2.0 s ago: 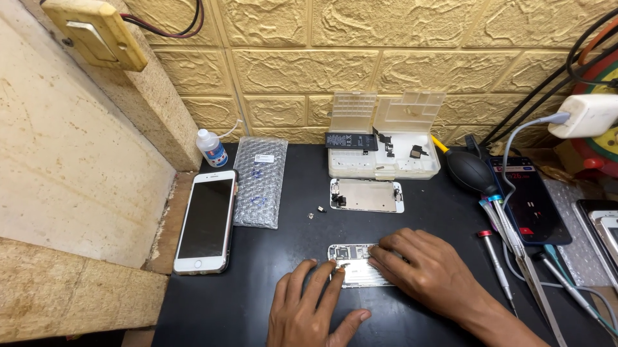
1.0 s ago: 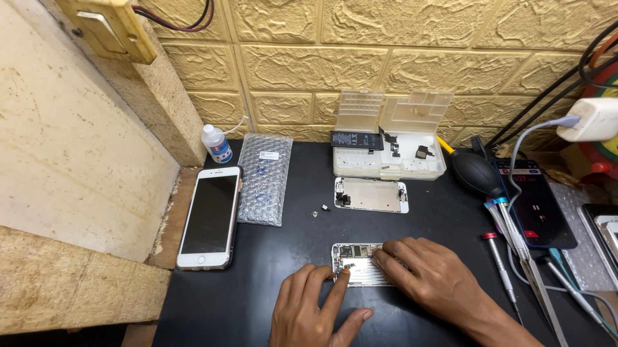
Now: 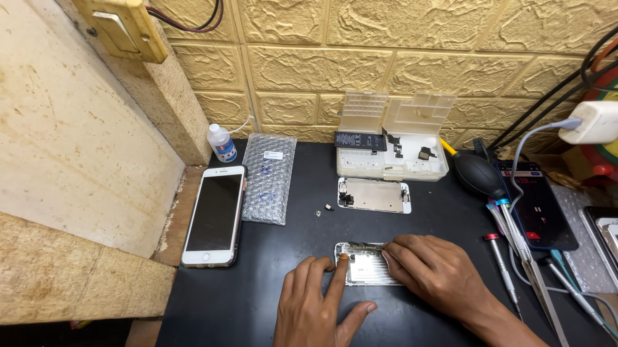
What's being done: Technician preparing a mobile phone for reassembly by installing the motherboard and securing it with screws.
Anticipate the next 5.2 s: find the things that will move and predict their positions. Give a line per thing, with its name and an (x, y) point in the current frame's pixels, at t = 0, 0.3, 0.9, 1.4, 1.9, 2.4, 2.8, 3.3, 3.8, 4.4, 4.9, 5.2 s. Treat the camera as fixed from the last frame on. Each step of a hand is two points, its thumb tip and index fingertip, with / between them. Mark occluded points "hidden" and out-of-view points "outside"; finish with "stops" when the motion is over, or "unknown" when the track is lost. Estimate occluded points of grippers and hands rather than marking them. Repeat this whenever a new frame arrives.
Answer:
silver screwdriver with red cap: (503, 272) (503, 272) (503, 272) (503, 272) (503, 272) (508, 278) (515, 243) (407, 277) (404, 274) (401, 272) stops
left hand: (375, 301)/(346, 256) (373, 295)/(346, 250) (368, 293)/(344, 251) (360, 281)/(342, 247) (347, 265)/(345, 253) stops
right hand: (382, 257)/(389, 251) (389, 266)/(393, 257) (394, 266)/(386, 260) (390, 260)/(385, 257) (382, 270)/(386, 265) (489, 262)/(514, 275) (505, 253)/(513, 255) (415, 283)/(415, 283) (410, 279)/(408, 278) stops

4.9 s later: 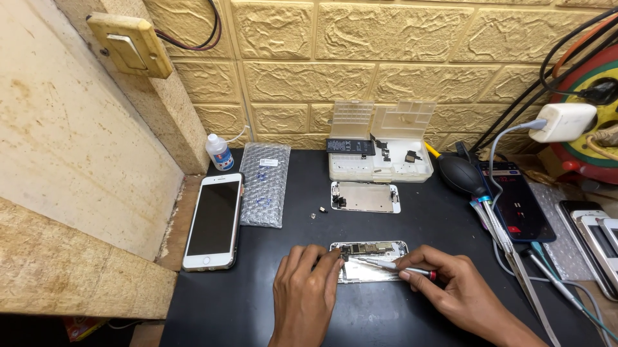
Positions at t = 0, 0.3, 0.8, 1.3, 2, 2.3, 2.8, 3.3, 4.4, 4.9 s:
silver screwdriver with red cap: (392, 266) (390, 266) (405, 256) (390, 255) (378, 259) (381, 260) (381, 267) (380, 273) (376, 266) (373, 252)
right hand: (401, 274)/(397, 272) (401, 275)/(396, 272) (414, 264)/(406, 262) (390, 265)/(390, 261) (382, 259)/(370, 251) (384, 262)/(374, 247) (385, 265)/(376, 252) (386, 265)/(375, 249) (384, 262)/(371, 250) (378, 260)/(373, 247)

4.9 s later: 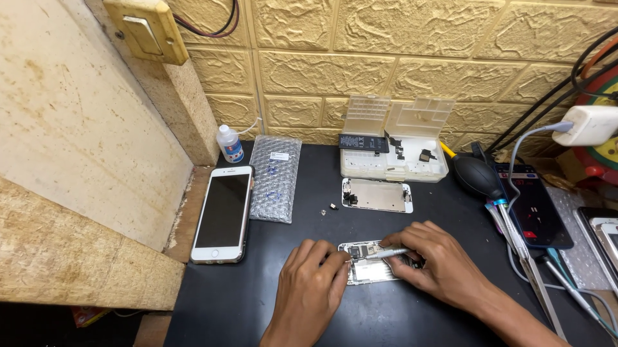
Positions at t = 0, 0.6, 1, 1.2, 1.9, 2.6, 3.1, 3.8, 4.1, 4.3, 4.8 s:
phone motherboard: (367, 250) (365, 249) (364, 248) (364, 248) (365, 248) (371, 248) (377, 248) stops
silver screwdriver with red cap: (385, 254) (382, 248) (383, 252) (385, 254) (384, 257) (397, 264) (405, 271) (411, 267) (406, 263) (414, 273) (372, 293)
left hand: (346, 264)/(347, 259) (346, 263)/(346, 257) (359, 279)/(345, 249) (358, 279)/(344, 250) (359, 278)/(351, 255) (362, 278)/(358, 245) (363, 275)/(365, 249) (368, 281)/(366, 247) (370, 282)/(368, 250) (370, 291)/(369, 247) (354, 296)/(371, 250)
right hand: (389, 261)/(383, 248) (383, 260)/(384, 250) (387, 257)/(378, 246) (387, 258)/(378, 245) (389, 258)/(378, 249) (400, 262)/(388, 254) (408, 267)/(393, 246) (414, 268)/(398, 248) (410, 268)/(396, 252) (418, 271)/(401, 264) (387, 289)/(362, 263)

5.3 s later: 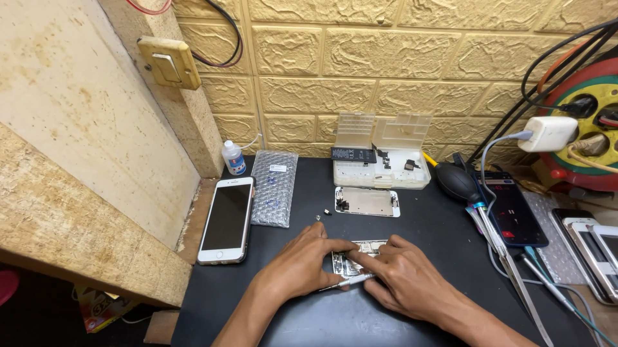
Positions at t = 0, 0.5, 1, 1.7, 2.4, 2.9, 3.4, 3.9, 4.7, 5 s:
silver screwdriver with red cap: (355, 280) (355, 279) (349, 279) (345, 278) (344, 278) (346, 279) (536, 250) (534, 286) (520, 272) (520, 272)
right hand: (367, 277)/(351, 253) (365, 277)/(351, 255) (359, 277)/(338, 255) (354, 275)/(340, 257) (345, 278)/(342, 258) (353, 275)/(342, 257) (543, 264)/(549, 287) (532, 298)/(540, 302) (380, 244)/(375, 233) (333, 215)/(332, 212)

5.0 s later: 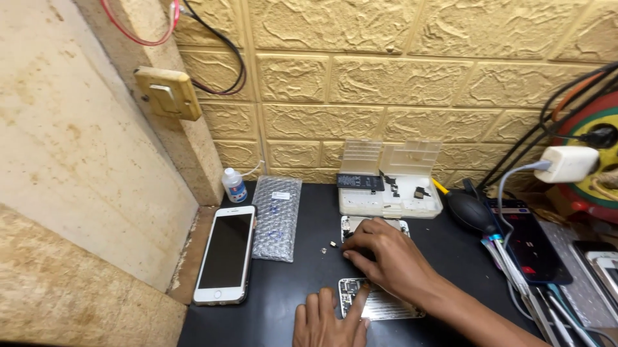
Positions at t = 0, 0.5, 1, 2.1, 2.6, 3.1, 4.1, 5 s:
open silver phone housing: (380, 301) (380, 301) (380, 301) (380, 301) (380, 301) (380, 301) (369, 306) (363, 301)
small black and silver phone component: (334, 244) (344, 267) (347, 284) (345, 284) (344, 285) (345, 285) (351, 285) hidden
left hand: (366, 324)/(366, 285) (367, 323)/(365, 283) (364, 319)/(359, 297) (367, 318)/(361, 294) (366, 315)/(355, 304) (366, 317)/(361, 293) (367, 321)/(364, 291) (368, 318)/(361, 298)
right hand: (346, 254)/(344, 250) (347, 268)/(352, 266) (348, 285)/(359, 285) (353, 293)/(345, 282) (347, 301)/(354, 292) (357, 295)/(343, 287) (365, 289)/(351, 286) (365, 302)/(352, 285)

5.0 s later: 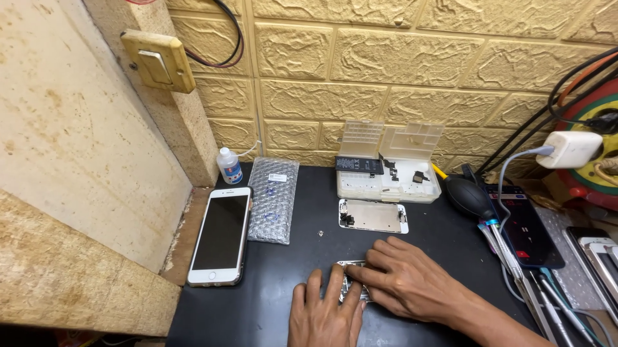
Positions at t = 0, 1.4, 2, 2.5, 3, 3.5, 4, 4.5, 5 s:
left hand: (363, 301)/(357, 281) (361, 302)/(355, 280) (362, 301)/(357, 279) (361, 300)/(355, 286) (361, 300)/(355, 281) (360, 306)/(357, 281) (361, 303)/(354, 285) (361, 303)/(361, 271) (361, 303)/(359, 269)
right hand: (361, 285)/(349, 268) (362, 292)/(345, 267) (368, 286)/(349, 269) (361, 292)/(345, 274) (355, 290)/(344, 274) (357, 294)/(348, 277) (364, 291)/(347, 276) (368, 266)/(347, 255) (318, 232)/(319, 228)

